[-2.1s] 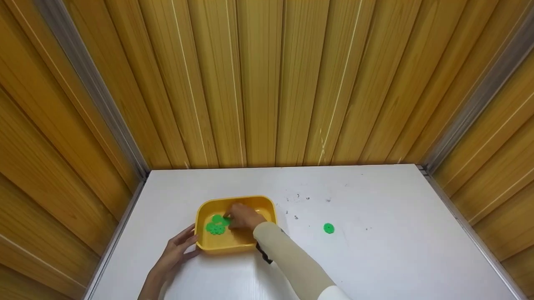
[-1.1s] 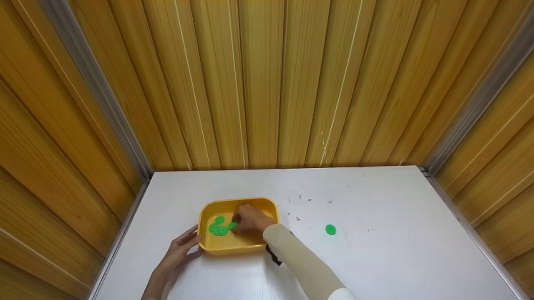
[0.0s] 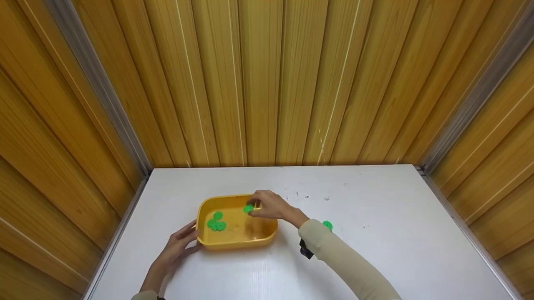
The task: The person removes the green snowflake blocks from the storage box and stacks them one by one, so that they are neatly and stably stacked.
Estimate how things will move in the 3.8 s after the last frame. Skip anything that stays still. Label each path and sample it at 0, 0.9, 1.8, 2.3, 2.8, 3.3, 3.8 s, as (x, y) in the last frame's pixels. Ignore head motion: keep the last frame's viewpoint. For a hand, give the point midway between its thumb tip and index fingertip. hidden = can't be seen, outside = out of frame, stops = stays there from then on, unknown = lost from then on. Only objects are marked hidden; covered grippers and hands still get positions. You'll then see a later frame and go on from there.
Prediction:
green snowflake block: (249, 209) (297, 207) (320, 214) (328, 222) stops
right hand: (252, 213) (301, 211) (324, 219) (333, 225) stops

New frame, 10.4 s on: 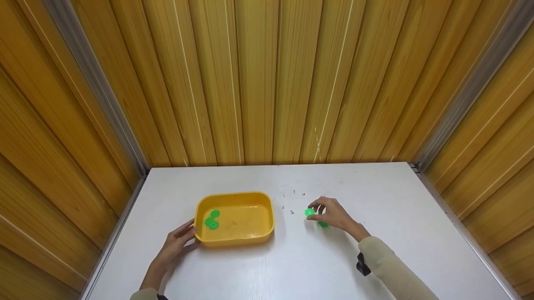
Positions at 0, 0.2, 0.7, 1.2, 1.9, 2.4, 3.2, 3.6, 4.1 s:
green snowflake block: (310, 212) (313, 213) (322, 217) (324, 220) (323, 220) (324, 220) (323, 220) (323, 221) hidden
right hand: (312, 217) (316, 217) (324, 220) (328, 224) (326, 224) (327, 225) (327, 222) (311, 207) (269, 197)

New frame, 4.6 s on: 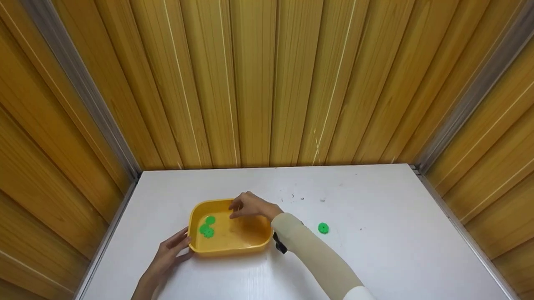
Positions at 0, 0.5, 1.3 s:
right hand: (234, 217) (212, 234) (213, 234)

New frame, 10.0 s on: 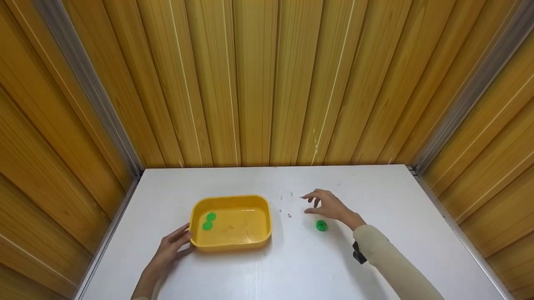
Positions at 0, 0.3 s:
right hand: (308, 209) (283, 203)

